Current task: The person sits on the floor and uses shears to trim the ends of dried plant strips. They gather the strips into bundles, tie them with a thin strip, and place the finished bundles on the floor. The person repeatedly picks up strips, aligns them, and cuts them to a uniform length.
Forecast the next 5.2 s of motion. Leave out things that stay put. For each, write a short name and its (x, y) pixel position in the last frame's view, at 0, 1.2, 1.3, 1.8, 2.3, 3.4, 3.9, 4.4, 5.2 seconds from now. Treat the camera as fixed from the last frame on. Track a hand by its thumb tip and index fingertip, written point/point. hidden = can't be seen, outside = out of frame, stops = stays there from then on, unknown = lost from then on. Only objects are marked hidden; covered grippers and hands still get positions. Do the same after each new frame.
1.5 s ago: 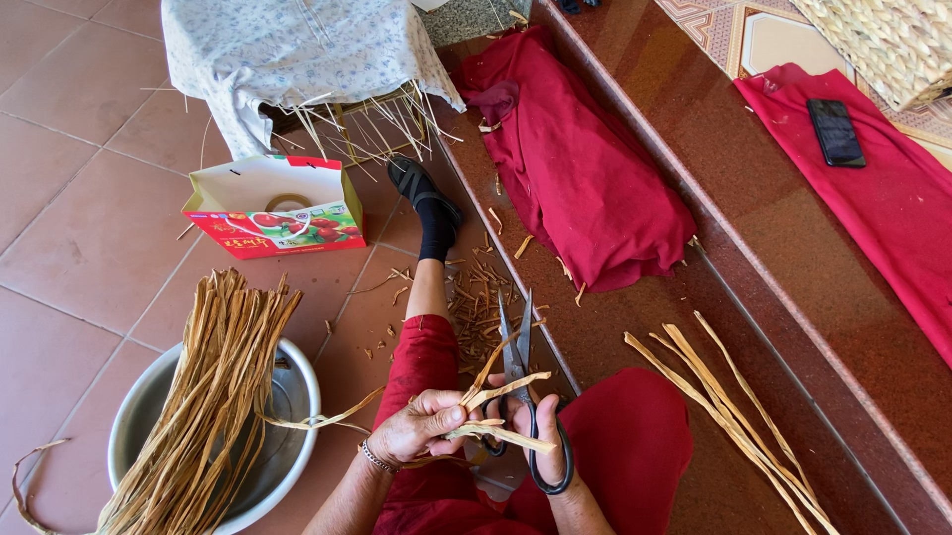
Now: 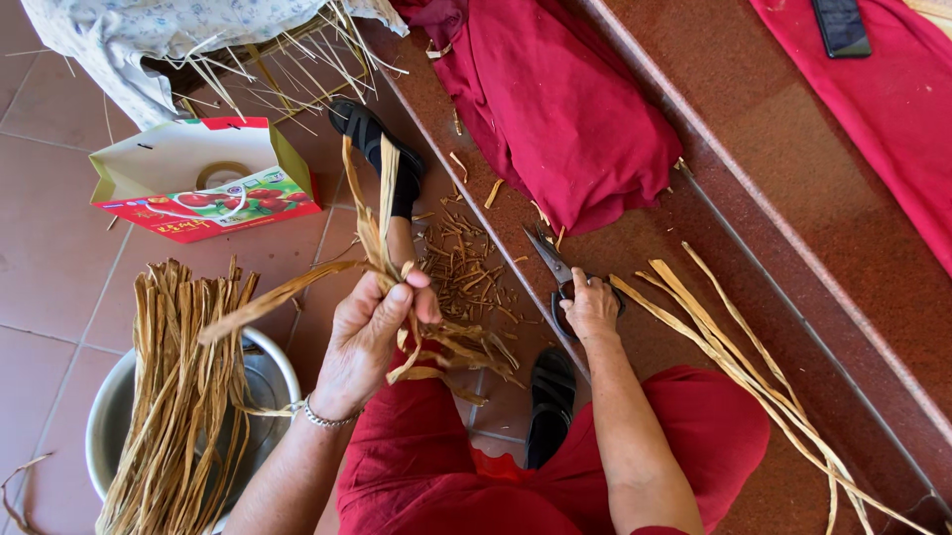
black-handled metal shears: (567, 285) (567, 278) (567, 278) (567, 278) (567, 278) (559, 284) (566, 298) (599, 318) (584, 305)
small bunch of dried plant strips: (393, 290) (800, 301) (791, 321) (776, 403) (747, 404) (729, 342) stops
left hand: (403, 293)/(424, 282) (474, 269)/(486, 239) (463, 275)/(475, 259) (432, 301)/(440, 296) (448, 302)/(453, 299) (526, 252)/(520, 244) (534, 237)/(522, 235) (524, 236)/(517, 227) (522, 259)/(522, 246)
right hand: (563, 303)/(576, 265) (792, 296)/(774, 287) (861, 344)/(852, 338) (869, 461)/(852, 454) (849, 485)/(824, 472) (553, 330)/(565, 305) (567, 343)/(570, 337) (593, 363)/(604, 359) (577, 345)/(589, 338)

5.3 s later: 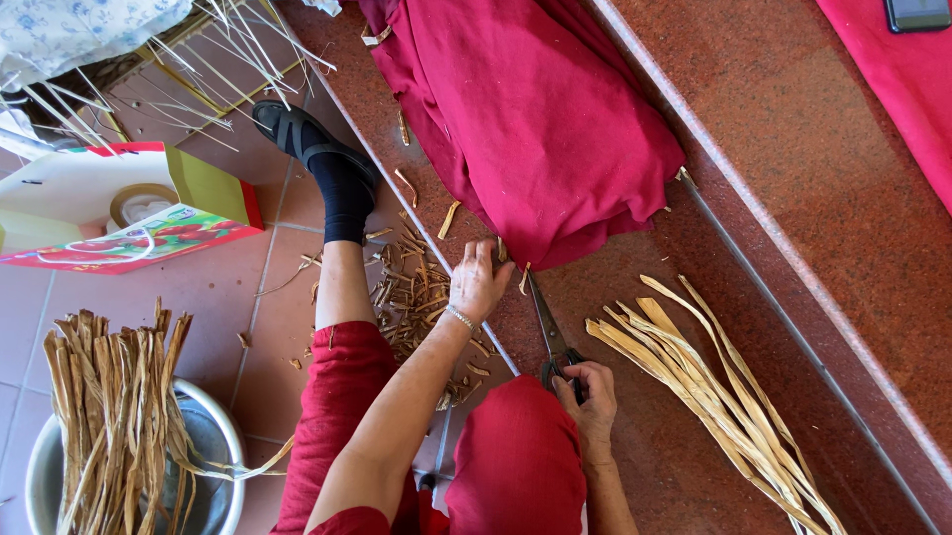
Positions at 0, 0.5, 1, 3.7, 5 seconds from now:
black-handled metal shears: (559, 354) (556, 351) (561, 351) hidden (551, 329)
thicker bunch of dried plant strips: hidden hidden hidden (228, 442) (360, 501)
left hand: (508, 266)/(490, 246) (514, 282)/(506, 271) (455, 303)/(454, 298) (247, 401)/(238, 399) (345, 425)/(311, 398)

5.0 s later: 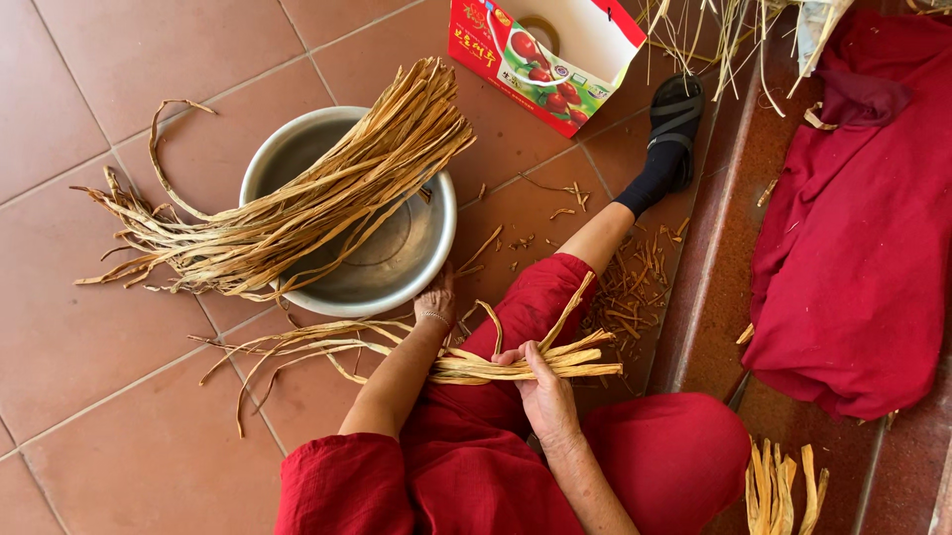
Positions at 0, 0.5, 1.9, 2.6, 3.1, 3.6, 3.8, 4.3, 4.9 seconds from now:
thicker bunch of dried plant strips: (469, 366) (467, 366) (499, 344) (503, 339) (498, 338) (493, 338) (494, 342) (504, 330) (504, 334)
left hand: (453, 297)/(448, 256) (453, 303)/(447, 293) (506, 316)/(500, 318) (572, 336)/(578, 319) (563, 330)/(574, 325) (564, 312)/(560, 314) (555, 310)/(554, 310) (568, 324)/(567, 320) (562, 356)/(570, 338)
right hand: (534, 344)/(519, 350) (529, 342)/(513, 348) (559, 331)/(556, 314) (538, 333)/(555, 311) (532, 332)/(549, 305) (526, 327)/(529, 315) (533, 331)/(530, 323) (562, 334)/(565, 321) (576, 339)/(583, 324)

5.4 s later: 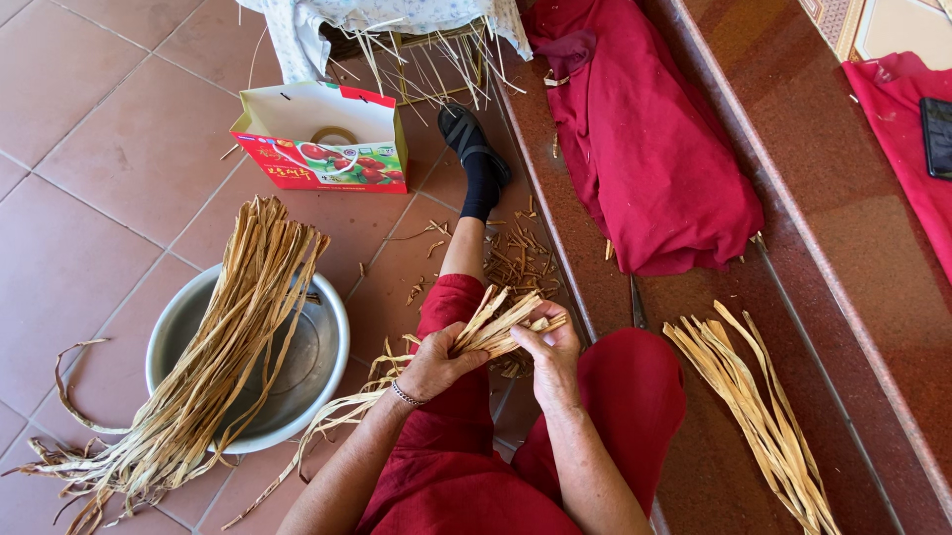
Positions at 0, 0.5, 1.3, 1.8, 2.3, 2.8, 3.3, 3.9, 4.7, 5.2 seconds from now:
black-handled metal shears: (638, 315) (638, 315) (638, 315) (638, 315) (638, 315) (630, 343) (649, 349) (556, 336) (524, 351) (536, 351)
thicker bunch of dried plant strips: (431, 364) (432, 368) (434, 376) (434, 379) (439, 363) (425, 344) (431, 348) (430, 355) stops
left hand: (485, 355)/(480, 346) (487, 362)/(490, 349) (494, 377)/(496, 373) (501, 385)/(505, 376) (491, 358)/(496, 350) (473, 321)/(474, 312) (486, 314)/(484, 313) (498, 324)/(495, 317) (500, 323)/(498, 323) (500, 321)/(499, 315)
right hand: (516, 329)/(531, 308) (525, 318)/(540, 295) (548, 331)/(525, 293) (519, 325)/(508, 312) (570, 316)/(558, 293) (627, 372)/(651, 353) (642, 365)/(667, 357) (575, 354)/(542, 325) (532, 369)/(515, 338) (538, 363)/(518, 346)

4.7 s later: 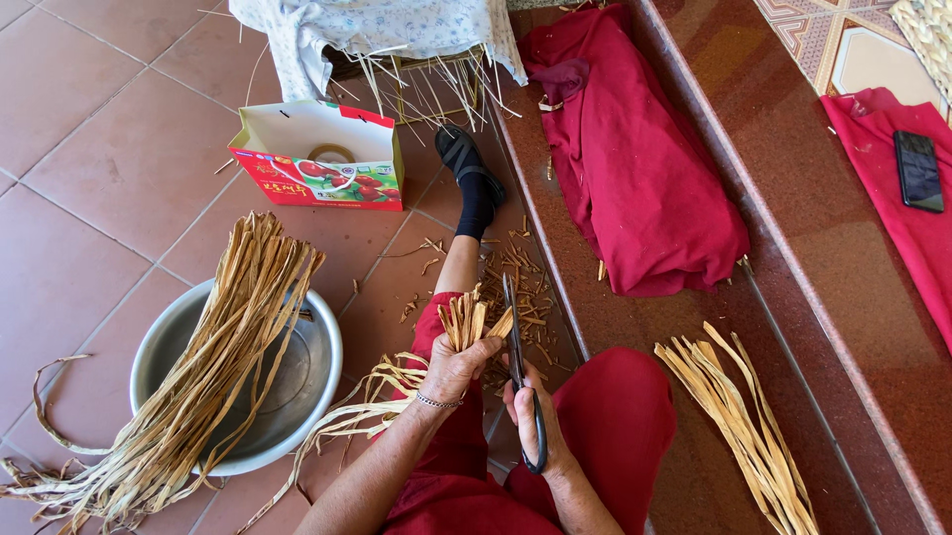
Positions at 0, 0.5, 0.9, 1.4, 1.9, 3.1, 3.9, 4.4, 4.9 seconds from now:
black-handled metal shears: (519, 372) (532, 372) (515, 375) (520, 370) (535, 376) (518, 379) (528, 377) (551, 368) (525, 374)
left hand: (495, 342)/(493, 342) (494, 340)/(494, 334) (481, 330)/(487, 324) (492, 343)/(495, 334) (486, 332)/(491, 330) (492, 337)/(497, 329) (502, 347)/(508, 340) (487, 338)/(492, 338) (483, 346)/(491, 348)
right hand: (527, 390)/(510, 357) (533, 383)/(512, 366) (522, 383)/(503, 363) (528, 387)/(512, 357) (540, 384)/(514, 370) (526, 391)/(502, 368) (526, 385)/(519, 368) (560, 367)/(532, 356) (539, 388)/(511, 355)

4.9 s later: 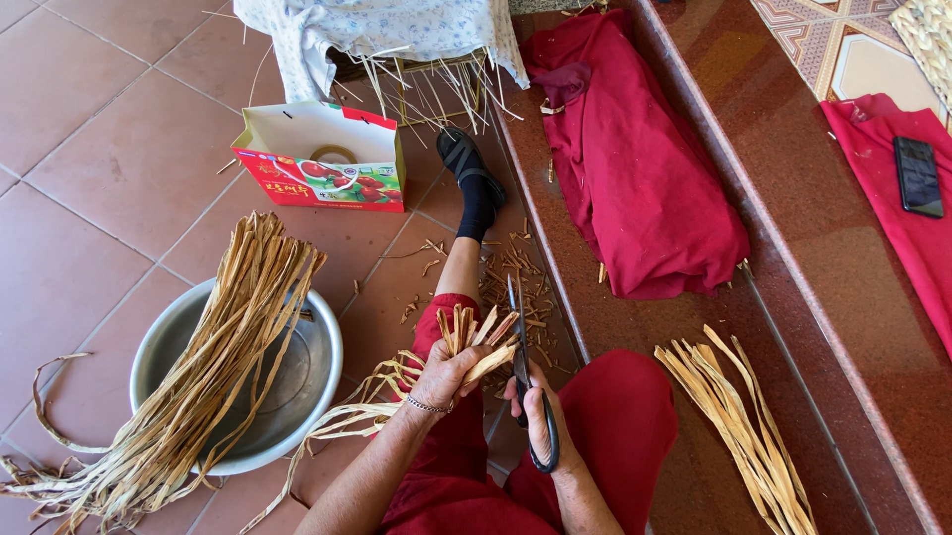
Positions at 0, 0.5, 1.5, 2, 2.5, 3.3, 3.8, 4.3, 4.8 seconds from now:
black-handled metal shears: (525, 374) (527, 379) (546, 374) (536, 375) (541, 369) (563, 369) (616, 375) (660, 391) (650, 388)
thicker bunch of dried plant strips: (428, 380) (429, 382) (431, 381) (441, 393) (447, 394) (456, 400) (493, 400) (526, 384) (520, 374)
left hand: (483, 347)/(491, 349) (486, 351)/(498, 355) (482, 345)/(497, 340) (474, 343)/(506, 333) (513, 379)/(516, 354) (538, 417)/(534, 350) (503, 412)/(525, 407) (481, 400)/(492, 404) (450, 387)/(439, 361)
right hand: (539, 390)/(512, 356) (534, 386)/(510, 375) (537, 382)/(527, 359) (510, 385)/(507, 376) (523, 381)/(518, 367) (550, 370)/(532, 383) (613, 379)/(597, 375) (669, 383)/(641, 379) (657, 378)/(631, 377)

